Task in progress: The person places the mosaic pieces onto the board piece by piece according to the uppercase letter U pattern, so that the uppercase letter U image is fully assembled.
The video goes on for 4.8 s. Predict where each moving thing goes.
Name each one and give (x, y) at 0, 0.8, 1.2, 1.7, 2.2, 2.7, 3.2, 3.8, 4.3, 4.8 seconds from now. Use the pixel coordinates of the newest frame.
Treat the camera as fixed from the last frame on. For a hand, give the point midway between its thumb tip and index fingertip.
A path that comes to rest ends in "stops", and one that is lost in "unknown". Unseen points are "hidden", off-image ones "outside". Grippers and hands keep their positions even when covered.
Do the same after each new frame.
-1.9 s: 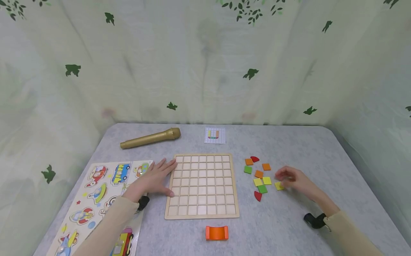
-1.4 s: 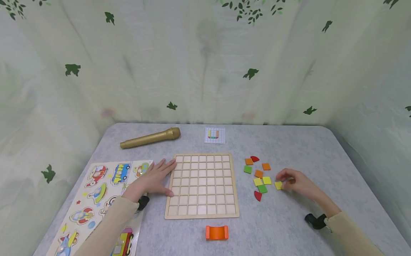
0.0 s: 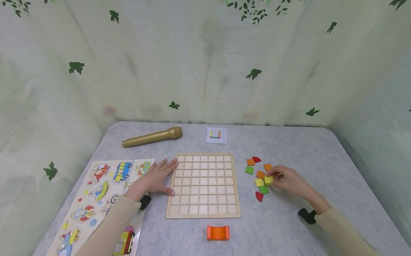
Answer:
yellow square tile: (269, 179) (230, 169) (215, 167) (201, 162) (191, 163) (187, 164) stops
right hand: (263, 180) (225, 169) (210, 166) (194, 163) (184, 163) (182, 164) (183, 164) (204, 157) (237, 156) (260, 164)

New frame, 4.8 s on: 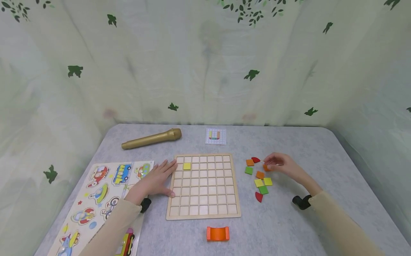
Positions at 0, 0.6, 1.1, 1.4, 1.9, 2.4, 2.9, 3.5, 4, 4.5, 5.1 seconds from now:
yellow square tile: (268, 181) (268, 181) (268, 181) (267, 182) (267, 181) (263, 176) (242, 170) (213, 168) (196, 169) (187, 172) (187, 173)
right hand: (259, 164) (265, 174) (263, 179) (262, 181) (262, 181) (258, 176) (236, 171) (207, 169) (190, 170) (182, 173) (180, 174)

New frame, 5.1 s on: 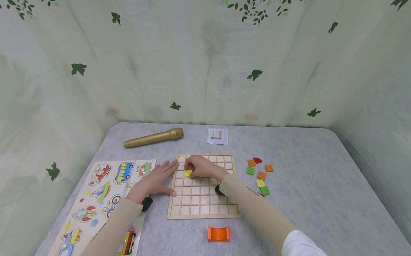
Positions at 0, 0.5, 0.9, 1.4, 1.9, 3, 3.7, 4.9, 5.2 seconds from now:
yellow square tile: (261, 183) (261, 183) (261, 183) (261, 183) (261, 183) (261, 183) (260, 182) (220, 173) (209, 174)
right hand: (182, 174) (196, 166) (221, 165) (249, 167) (253, 178) (254, 183) (253, 180) (213, 170) (201, 171)

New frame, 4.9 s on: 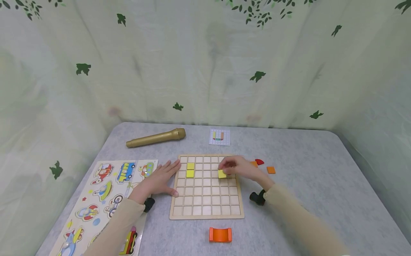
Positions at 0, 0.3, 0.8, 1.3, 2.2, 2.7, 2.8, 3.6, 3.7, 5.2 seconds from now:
yellow square tile: (222, 174) (211, 175) (195, 178) (189, 181) stops
right hand: (215, 170) (203, 172) (189, 175) (184, 178) (186, 178) (214, 166) (220, 164) (255, 158) (255, 159) (249, 160)

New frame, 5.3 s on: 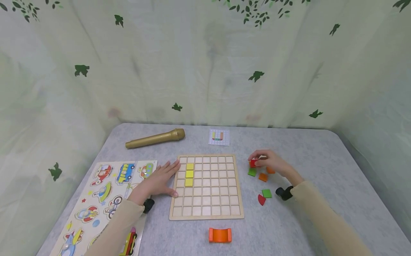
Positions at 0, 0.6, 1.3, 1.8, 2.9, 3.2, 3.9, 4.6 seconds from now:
red quarter-circle tile: (253, 163) (236, 169) (211, 176) (195, 184) (189, 190) stops
right hand: (246, 161) (229, 166) (206, 173) (191, 181) (185, 188) stops

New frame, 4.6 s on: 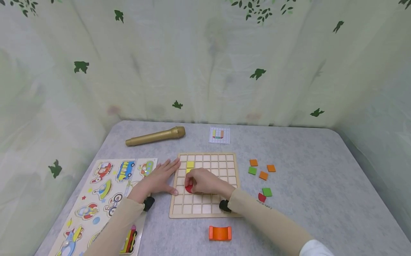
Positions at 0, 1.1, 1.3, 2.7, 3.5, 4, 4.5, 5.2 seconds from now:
green square tile: (252, 170) (252, 170) (252, 170) (252, 171) (238, 174) (216, 181) (200, 188) (198, 189)
right hand: (184, 188) (238, 164) (245, 165) (246, 170) (232, 171) (212, 178) (196, 184) (194, 186)

